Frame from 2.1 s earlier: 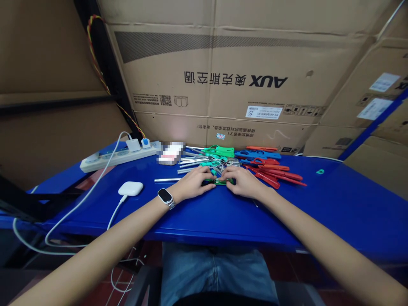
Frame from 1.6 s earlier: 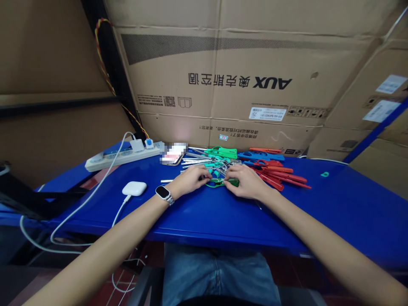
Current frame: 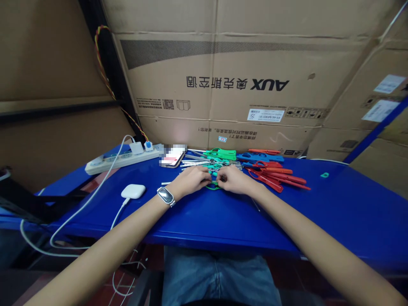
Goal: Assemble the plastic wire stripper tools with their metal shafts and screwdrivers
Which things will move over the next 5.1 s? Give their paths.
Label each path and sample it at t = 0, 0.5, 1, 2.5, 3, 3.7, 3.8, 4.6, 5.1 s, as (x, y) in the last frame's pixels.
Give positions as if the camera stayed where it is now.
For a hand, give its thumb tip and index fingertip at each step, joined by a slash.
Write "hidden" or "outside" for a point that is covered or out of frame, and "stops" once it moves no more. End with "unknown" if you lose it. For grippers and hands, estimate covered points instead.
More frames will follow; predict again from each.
metal shaft: (167, 184) (168, 182) (168, 182) (171, 179) (171, 180) (172, 179) (171, 179) (197, 182) (196, 181)
left hand: (209, 181)/(209, 183) (213, 178)/(211, 181) (206, 180)/(205, 185) (203, 182)/(202, 186) (205, 184)/(209, 184) (204, 183)/(209, 183) (204, 183)/(210, 184) (201, 185)/(205, 178) (200, 181)/(203, 182)

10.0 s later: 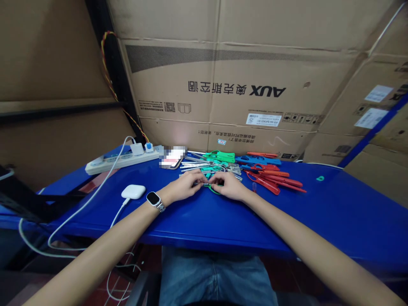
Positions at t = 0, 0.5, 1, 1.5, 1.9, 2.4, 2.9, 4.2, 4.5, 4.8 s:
left hand: (204, 182)/(207, 184) (205, 182)/(208, 184) (205, 184)/(207, 187) (203, 187)/(206, 187) (204, 185)/(206, 186) (205, 186)/(204, 191) (205, 186)/(203, 191) (204, 185)/(202, 189) (205, 185)/(208, 182) (205, 185)/(207, 184)
right hand: (212, 186)/(209, 186) (210, 185)/(210, 187) (213, 187)/(210, 187) (212, 189)/(210, 188) (212, 186)/(210, 187) (213, 186)/(211, 188) (210, 186)/(211, 188) (209, 187)/(208, 186) (208, 187)/(207, 186) (214, 176)/(208, 182)

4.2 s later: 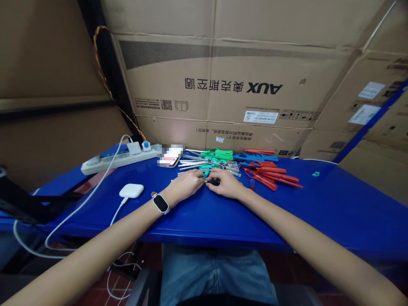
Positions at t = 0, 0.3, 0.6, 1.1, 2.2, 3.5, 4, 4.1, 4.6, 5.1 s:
green plastic tool body: (213, 182) (213, 182) (216, 182) (217, 183) (228, 183) stops
small teal plastic trigger: hidden hidden hidden hidden hidden (215, 159) (219, 173) (219, 174) (218, 177) (213, 182)
left hand: (203, 183)/(201, 187) (204, 183)/(207, 180) (204, 183)/(206, 182) (205, 184)/(210, 183) (206, 185)/(208, 183) (212, 161)/(216, 159) (216, 171)/(217, 172) (215, 172)/(216, 173) (215, 175)/(218, 176) (209, 180)/(214, 180)
right hand: (208, 185)/(207, 184) (207, 185)/(205, 184) (212, 174)/(207, 180) (216, 181)/(213, 182) (218, 167)/(218, 166) (220, 158)/(221, 161) (220, 166)/(219, 170) (218, 171)/(219, 171) (221, 173)/(221, 173) (220, 181)/(218, 172)

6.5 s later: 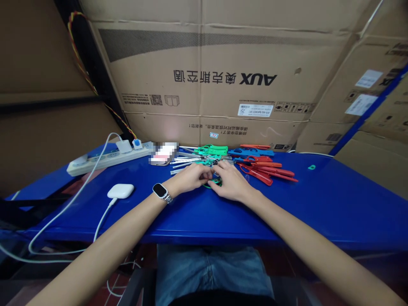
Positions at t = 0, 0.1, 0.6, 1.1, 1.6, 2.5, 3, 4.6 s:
green plastic tool body: (214, 183) (214, 184) (214, 183) (213, 184) (213, 185) (223, 184) (223, 184) (215, 185)
green plastic handle cover: hidden hidden hidden hidden hidden (208, 149) (221, 157) (215, 182)
left hand: (207, 181)/(209, 182) (207, 182)/(209, 182) (205, 186)/(207, 188) (205, 186)/(206, 188) (204, 186)/(206, 188) (205, 174)/(202, 179) (204, 162)/(198, 170) (199, 176)/(200, 181)
right hand: (210, 181)/(211, 176) (209, 184)/(211, 180) (212, 183)/(211, 182) (214, 182)/(213, 183) (212, 185)/(213, 183) (210, 153)/(210, 151) (221, 159)/(220, 161) (216, 188)/(215, 181)

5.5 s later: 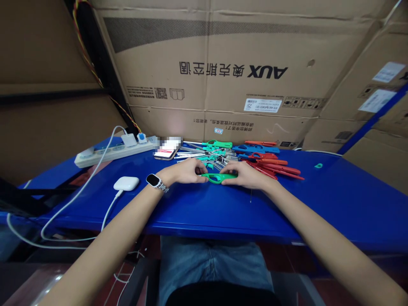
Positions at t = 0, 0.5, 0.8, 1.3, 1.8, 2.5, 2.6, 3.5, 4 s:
green plastic tool body: (220, 179) (222, 178) (224, 179) (223, 177) (224, 174) (218, 169) (212, 175) (200, 163) (202, 165)
metal shaft: (199, 176) (174, 177) (174, 176) hidden hidden (199, 127) (199, 125) (223, 151) (226, 156)
green plastic handle cover: (220, 177) (222, 177) (224, 177) (223, 176) (224, 173) (219, 169) (214, 175) (200, 162) (201, 164)
left hand: (208, 181)/(207, 178) (221, 184)/(215, 177) (221, 184)/(214, 177) (220, 184)/(215, 177) (215, 174)/(215, 172) (219, 147)/(220, 158) (213, 142)/(217, 152) (209, 164)/(206, 168) (210, 166)/(206, 170)
right hand: (221, 183)/(219, 176) (222, 183)/(219, 177) (227, 182)/(227, 178) (228, 183)/(229, 176) (222, 177)/(225, 182) (216, 168)/(217, 177) (214, 169)/(216, 182) (228, 153)/(227, 152) (238, 142)/(240, 148)

